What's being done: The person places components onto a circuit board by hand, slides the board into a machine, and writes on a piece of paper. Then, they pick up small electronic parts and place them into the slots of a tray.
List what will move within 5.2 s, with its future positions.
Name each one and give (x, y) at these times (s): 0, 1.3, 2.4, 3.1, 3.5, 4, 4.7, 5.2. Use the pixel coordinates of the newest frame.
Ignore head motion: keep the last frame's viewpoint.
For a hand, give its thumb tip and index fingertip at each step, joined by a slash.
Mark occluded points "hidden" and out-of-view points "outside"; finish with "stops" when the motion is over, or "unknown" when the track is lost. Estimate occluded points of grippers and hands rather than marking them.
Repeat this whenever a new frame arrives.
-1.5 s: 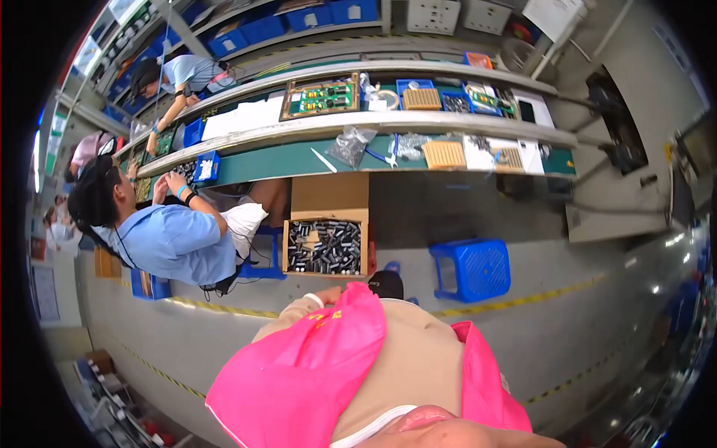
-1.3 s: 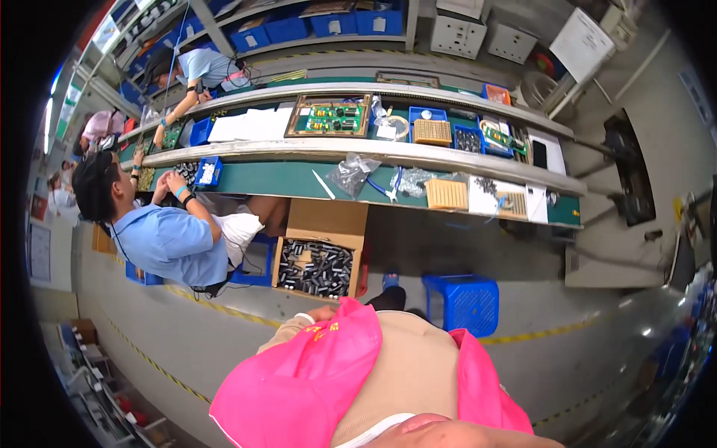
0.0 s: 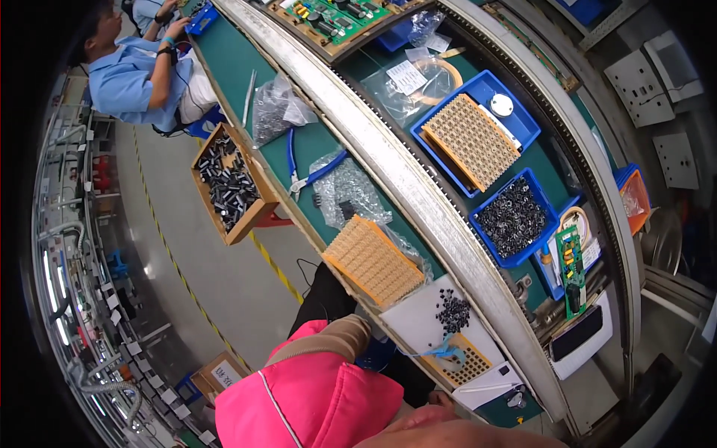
brown carrier frame with green circuit boards: (334, 16) (334, 16) (334, 16) (353, 23) (442, 108) (510, 191) (493, 143) (493, 143)
left hand: (399, 340)/(400, 333) (375, 296)/(382, 288) (302, 111)/(301, 94) (366, 101)/(377, 79) (445, 221)/(468, 205) (442, 271)/(464, 252) (384, 103)/(388, 79) (385, 105)/(390, 82)
right hand: (432, 395)/(430, 395) (430, 342)/(439, 332) (422, 338)/(438, 327) (429, 375)/(432, 366) (442, 396)/(441, 390) (487, 423)/(489, 415) (504, 219)/(512, 207) (519, 218)/(528, 204)

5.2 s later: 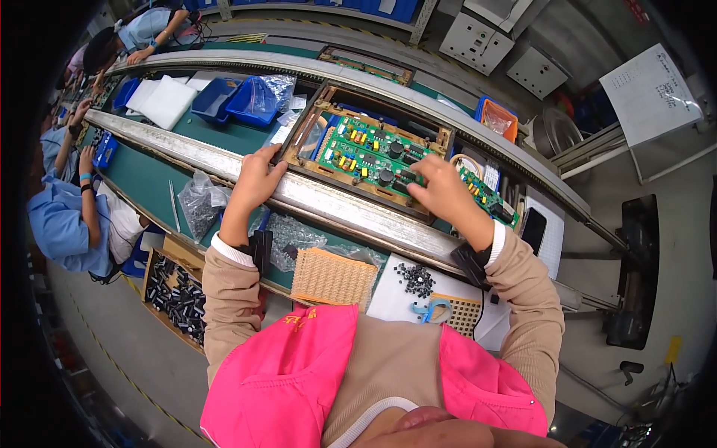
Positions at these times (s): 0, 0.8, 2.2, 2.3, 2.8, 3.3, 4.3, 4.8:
brown carrier frame with green circuit boards: (367, 148) (364, 151) (398, 161) (406, 164) (416, 169) stops
left hand: (282, 163)/(278, 145) (285, 161)/(280, 144) (300, 174)/(302, 157) (306, 178)/(307, 160) (291, 177)/(280, 156) (288, 211)/(251, 189) (376, 172)/(378, 165) (378, 175)/(379, 169)
right hand: (414, 184)/(414, 171) (415, 158)/(412, 148) (507, 277)/(507, 279) (514, 278)/(514, 285) (516, 278)/(517, 294) stops

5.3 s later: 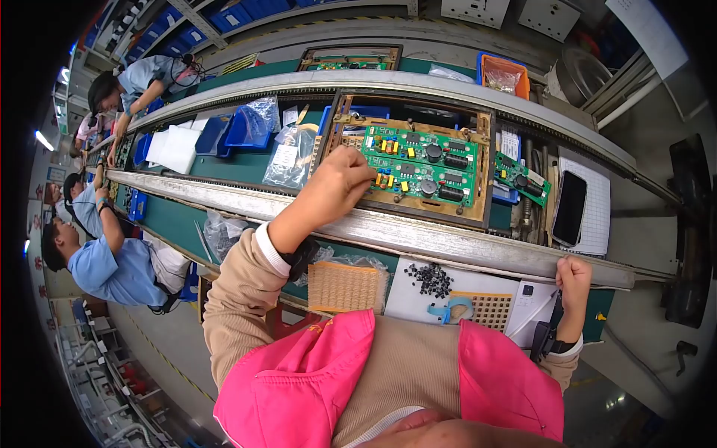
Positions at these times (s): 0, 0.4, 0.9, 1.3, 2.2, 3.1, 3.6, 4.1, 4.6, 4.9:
brown carrier frame with green circuit boards: (410, 159) (410, 159) (410, 159) (410, 159) (410, 159) (412, 158) (498, 179) (569, 205) (600, 219) (610, 223)
left hand: (365, 183)/(373, 175) (373, 189)/(385, 179) (377, 187)/(384, 176) (377, 189)/(390, 179) (353, 180)/(368, 170) (318, 169)/(318, 161) (402, 196)/(414, 172) (492, 218)/(507, 198) (537, 229)/(550, 210) (552, 230)/(560, 214)

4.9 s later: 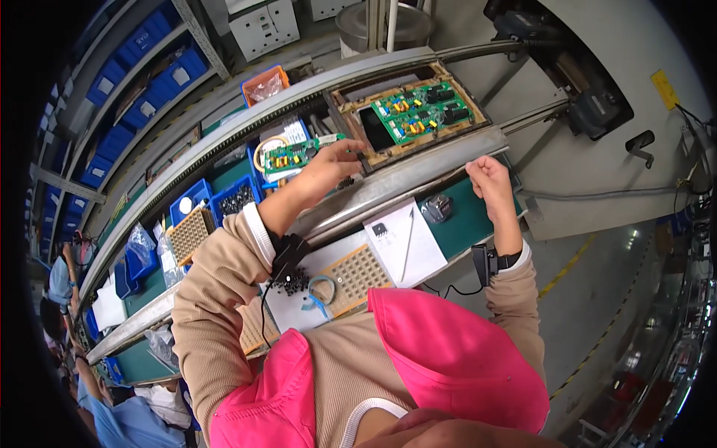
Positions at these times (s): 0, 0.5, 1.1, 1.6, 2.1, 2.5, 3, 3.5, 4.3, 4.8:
brown carrier frame with green circuit boards: (408, 113) (425, 105) (438, 99) (482, 85) (509, 78) (521, 74) (531, 74) (537, 89) stops
left hand: (359, 167)/(365, 147) (363, 170)/(372, 152) (231, 253)/(236, 236) (207, 297)/(204, 284) (206, 293)/(205, 282) (206, 296)/(205, 285) (204, 304)/(202, 294) (171, 321)/(169, 312) (193, 334)/(183, 336) (192, 336)/(183, 337)
right hand: (463, 166)/(469, 172) (365, 133)/(366, 120) (382, 128)/(397, 118) (435, 108)/(451, 101) (472, 96)/(484, 90) (488, 93)/(499, 86) (511, 99)/(517, 89) (477, 178)/(474, 173) unknown

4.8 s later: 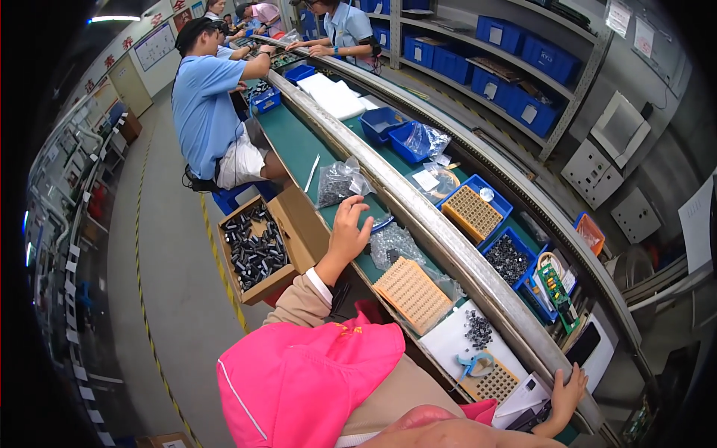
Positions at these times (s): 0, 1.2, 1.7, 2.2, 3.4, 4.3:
black carrier frame with green circuit boards: hidden (346, 101) (346, 101) (346, 101) (400, 138) (558, 273)
left hand: (370, 219)/(366, 208) (366, 217)/(363, 206) (364, 217)/(360, 207) (365, 218)/(361, 208) (401, 180)/(401, 169) (461, 435)/(487, 436)

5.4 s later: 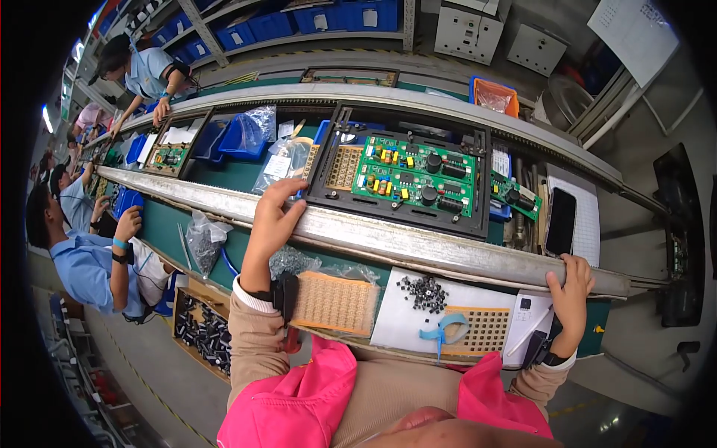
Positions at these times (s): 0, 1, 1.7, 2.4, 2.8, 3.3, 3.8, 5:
right hand: (548, 277)/(564, 258) (546, 283)/(564, 263) (547, 285)/(565, 264) (548, 273)/(556, 254) (456, 213)/(453, 199) (458, 198)/(458, 186) (461, 169)/(459, 162) (428, 199)/(415, 195)

